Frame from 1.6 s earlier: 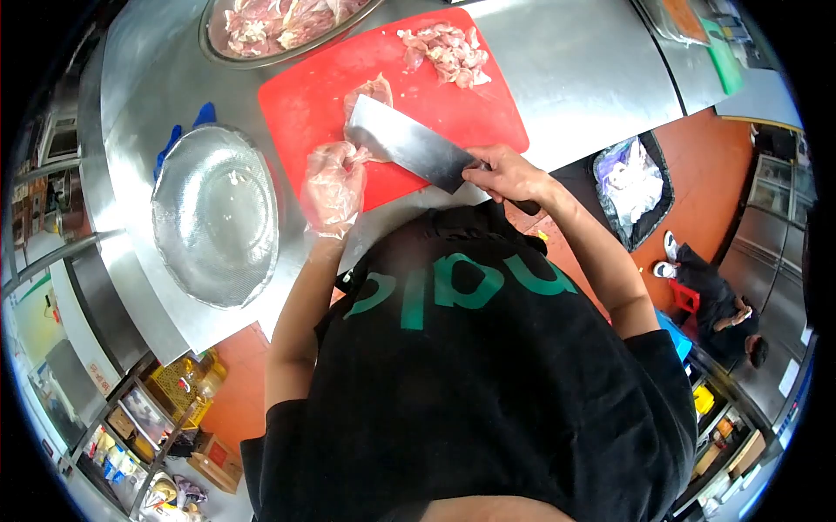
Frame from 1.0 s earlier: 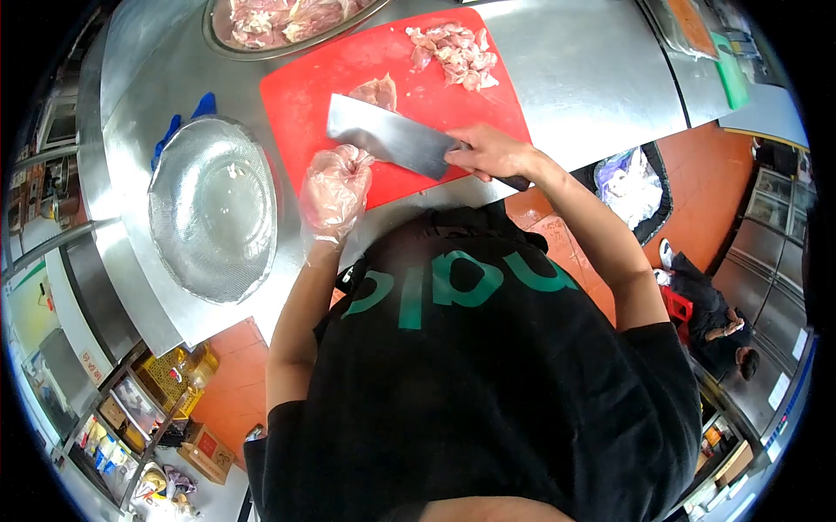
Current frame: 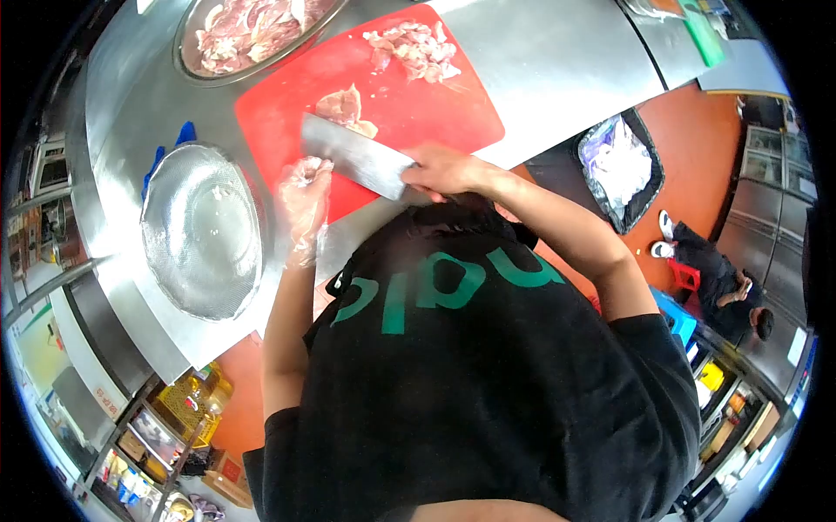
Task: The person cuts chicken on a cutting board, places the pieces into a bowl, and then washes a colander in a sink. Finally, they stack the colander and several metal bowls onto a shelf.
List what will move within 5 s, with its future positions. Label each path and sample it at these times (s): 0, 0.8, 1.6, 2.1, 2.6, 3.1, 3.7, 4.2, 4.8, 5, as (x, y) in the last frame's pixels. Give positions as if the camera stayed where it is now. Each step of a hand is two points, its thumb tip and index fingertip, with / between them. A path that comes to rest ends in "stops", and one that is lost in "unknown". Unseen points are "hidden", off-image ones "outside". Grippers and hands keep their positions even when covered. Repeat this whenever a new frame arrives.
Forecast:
steel cleaver: (366, 161) (385, 176) (507, 151) (489, 153) (469, 159) (473, 156) (466, 156) (461, 152) stops
raw chicken thigh piece: (342, 115) (344, 123) (343, 131) (336, 132) (352, 124) (346, 130) (349, 121) (339, 120) (301, 95) (344, 114)
left hand: (328, 165)/(323, 164) (304, 170)/(307, 165) (341, 101)/(333, 75) (335, 119)/(336, 115) (340, 165)/(327, 156) (331, 110)/(327, 112) (357, 121)/(342, 91) (320, 91)/(296, 98) (310, 97)/(296, 97) (357, 132)/(359, 112)
right hand: (405, 177)/(405, 179) (437, 194)/(441, 188) (531, 206)/(522, 202) (516, 206)/(510, 203) (503, 211)/(494, 202) (503, 209)/(495, 201) (499, 207)/(489, 193) (496, 202)/(485, 189) stops

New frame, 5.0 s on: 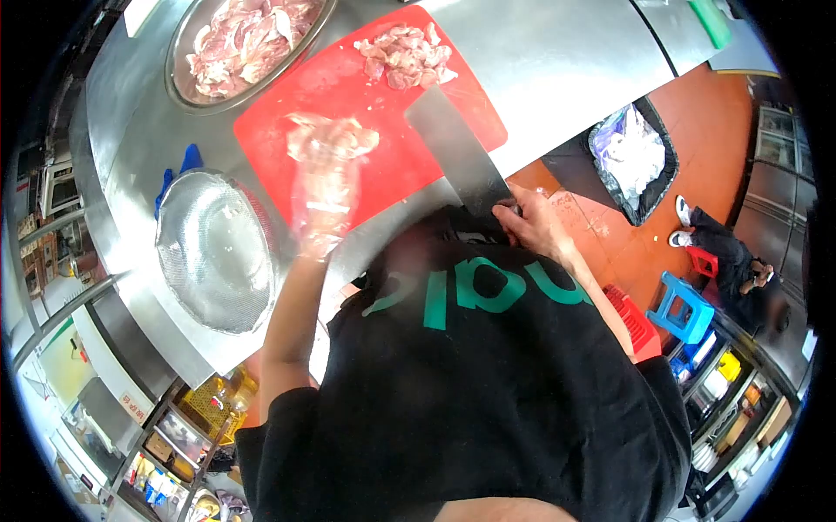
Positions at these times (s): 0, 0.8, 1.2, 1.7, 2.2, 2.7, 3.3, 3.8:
steel cleaver: (460, 159) (349, 120) (336, 129) (288, 126) (344, 129) (346, 108) (330, 121) (426, 129)
left hand: (353, 152)/(352, 132) (325, 137)/(309, 121) (327, 138)/(314, 123) (332, 133)/(318, 112) (328, 137)/(317, 123) (306, 138)/(295, 133) (321, 135)/(309, 126) (298, 107)/(275, 107)
right hand: (498, 207)/(487, 194) (403, 136)/(396, 121) (399, 141)/(393, 127) (350, 136)/(346, 124) (409, 142)/(402, 132) (415, 119)/(404, 105) (396, 116)/(379, 107) (499, 165)/(493, 155)

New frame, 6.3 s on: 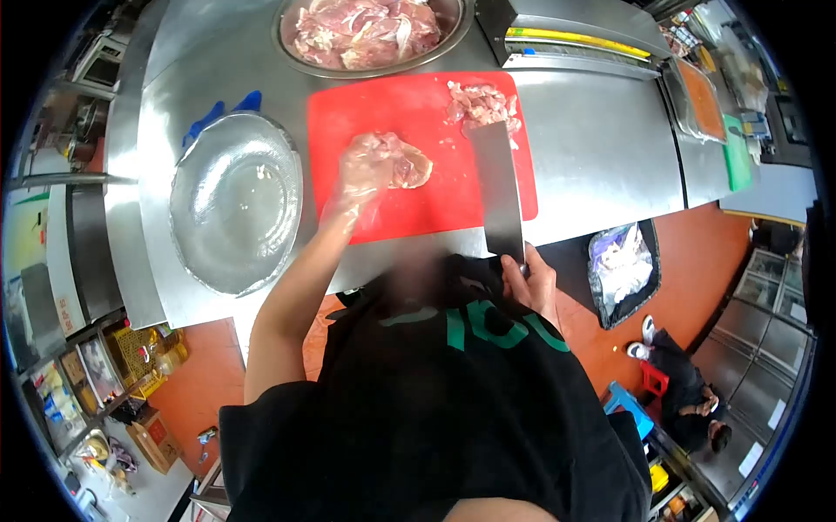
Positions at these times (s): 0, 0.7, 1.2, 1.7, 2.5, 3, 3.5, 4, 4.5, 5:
steel cleaver: (500, 198) (469, 196) (439, 191) (426, 179) (495, 189) (486, 195) (453, 187) (435, 179) (428, 183) (422, 187)
raw chicken thigh piece: (397, 162) (397, 160) (397, 160) (397, 160) (406, 153) (400, 159) (385, 154) (371, 150) (372, 148) (374, 159)
left hand: (399, 150)/(406, 152) (368, 158)/(355, 150) (401, 182)/(402, 163) (400, 183)/(405, 161) (435, 158)/(429, 151) (415, 165)/(415, 159) (409, 174)/(406, 175) (406, 176)/(404, 170) (402, 181)/(402, 178) (396, 179)/(396, 173)
right hand: (508, 258)/(509, 257) (502, 243)/(502, 213) (488, 237)/(482, 212) (474, 218)/(474, 203) (529, 242)/(530, 230) (519, 238)/(520, 225) (494, 216)/(486, 206) (472, 201)/(460, 200) (465, 204)/(462, 209) (456, 206)/(465, 210)

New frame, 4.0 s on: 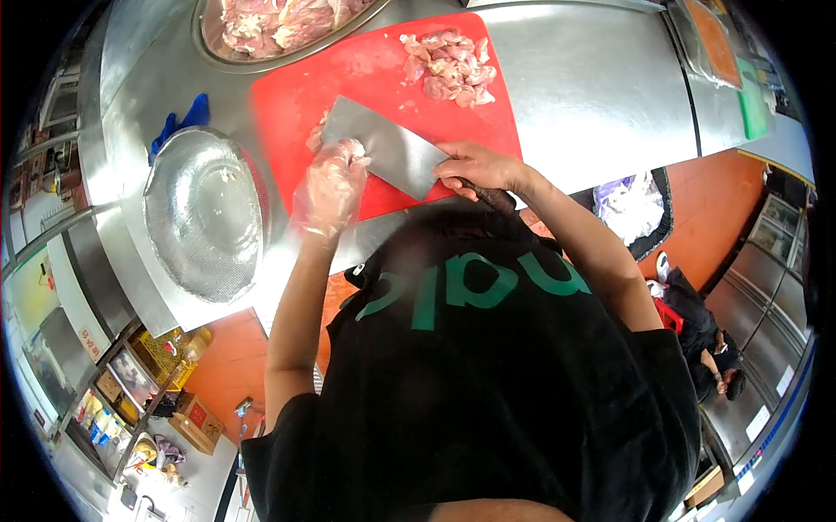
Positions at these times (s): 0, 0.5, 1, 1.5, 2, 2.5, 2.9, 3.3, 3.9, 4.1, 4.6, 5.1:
steel cleaver: (396, 154) (387, 160) (380, 167) (378, 176) (422, 180) (384, 205) (344, 217) (505, 165) (540, 179) (511, 167) (458, 162) (444, 157)
raw chicken thigh piece: (321, 133) (322, 131) (327, 143) (331, 154) (336, 165) (332, 164) (334, 174) (335, 177) (338, 183) (339, 185) (343, 174) (359, 142)
small chicken scrap: hidden hidden hidden hidden hidden hidden (312, 212) (386, 124) (464, 11) stops
left hand: (361, 157)/(358, 152) (358, 164)/(357, 161) (349, 165)/(348, 159) (353, 180)/(352, 176) (330, 200)/(328, 197) (334, 212)/(333, 212) (330, 222)/(327, 220) (411, 152)/(404, 140) (329, 148)/(313, 141) (353, 175)/(347, 172) (328, 145)/(325, 125) (345, 113)/(344, 112)
right hand: (441, 173)/(429, 171) (433, 178)/(431, 183) (423, 182)/(433, 185) (419, 189)/(429, 192) (464, 198)/(466, 203) (438, 216)/(436, 205) (406, 231)/(405, 219) (531, 235)/(527, 229) (549, 240)/(543, 241) (536, 229)/(538, 228) (497, 204)/(491, 180) (495, 200)/(495, 187)

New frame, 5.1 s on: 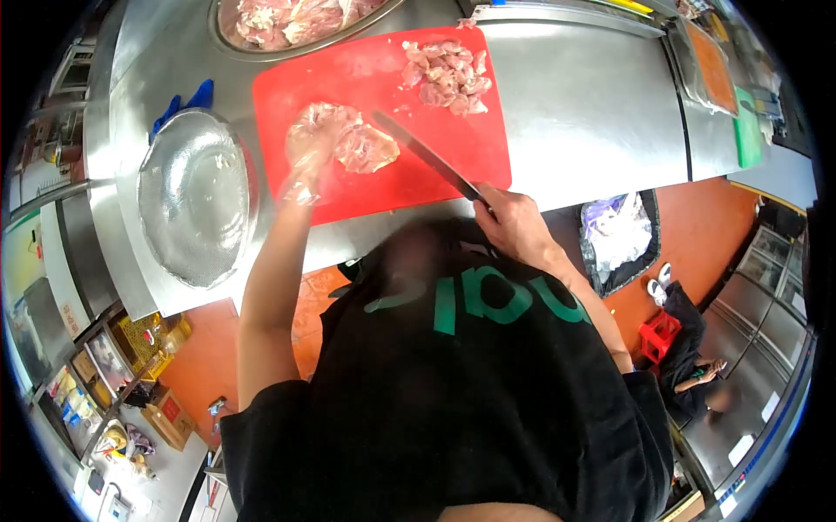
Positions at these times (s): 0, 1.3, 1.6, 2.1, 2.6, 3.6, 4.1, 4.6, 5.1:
steel cleaver: (432, 159) (399, 179) (382, 176) (416, 195) (464, 193) (523, 163) (429, 151) (328, 167) (290, 286)
raw chicken thigh piece: (353, 140) (355, 141) (353, 141) (356, 140) (347, 122) hidden hidden hidden hidden
metal mesh colander: (195, 198) (195, 198) (195, 198) (195, 198) (195, 198) (195, 198) (195, 198) (196, 199) (211, 410)
left hand: (342, 110)/(341, 110) (341, 121)/(340, 116) (342, 123)/(341, 114) (337, 123)/(338, 116) (347, 113)/(344, 94) (460, 30)/(484, 42) (364, 169)/(345, 159) (239, 243)/(243, 239) (263, 425)/(263, 422)
right hand: (480, 204)/(480, 192) (462, 221)/(463, 208) (454, 220)/(457, 211) (477, 240)/(480, 229) (502, 250)/(508, 244) (534, 228)/(539, 219) (486, 205)/(469, 167) (410, 190)/(394, 166) (286, 330)/(277, 328)

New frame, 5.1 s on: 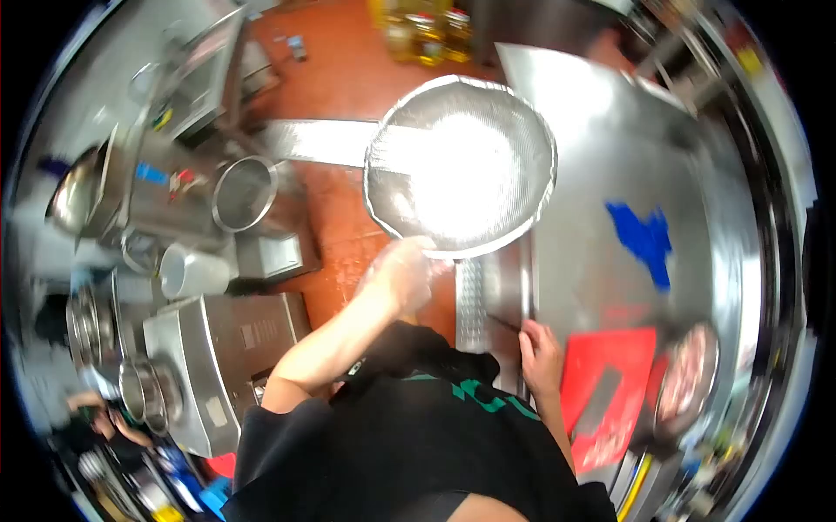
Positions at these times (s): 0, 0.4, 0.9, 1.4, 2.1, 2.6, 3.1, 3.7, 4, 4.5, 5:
metal mesh colander: (460, 167) (211, 120) (150, 64) (191, 78) (200, 74) (202, 91) (205, 94) (205, 94) (205, 94) (203, 88) (200, 82)
left hand: (436, 260)/(437, 260) (221, 170)/(222, 167) (152, 94)/(135, 94) (177, 95)/(162, 86) (191, 78)/(177, 75) (206, 86)/(196, 83) (208, 66)/(195, 75) (252, 46)/(253, 53) (273, 39)/(275, 47) (299, 32)/(301, 37) (274, 35)/(278, 42)
right hand: (524, 335)/(526, 324) (373, 220)/(370, 210) (337, 84)/(334, 78) (304, 36)/(301, 35) (290, 11)/(287, 14) (243, 29)/(239, 33) (165, 108)/(160, 110) (182, 90)/(187, 88) (210, 57)/(212, 59) (222, 69)/(219, 74) (199, 71)/(196, 73)

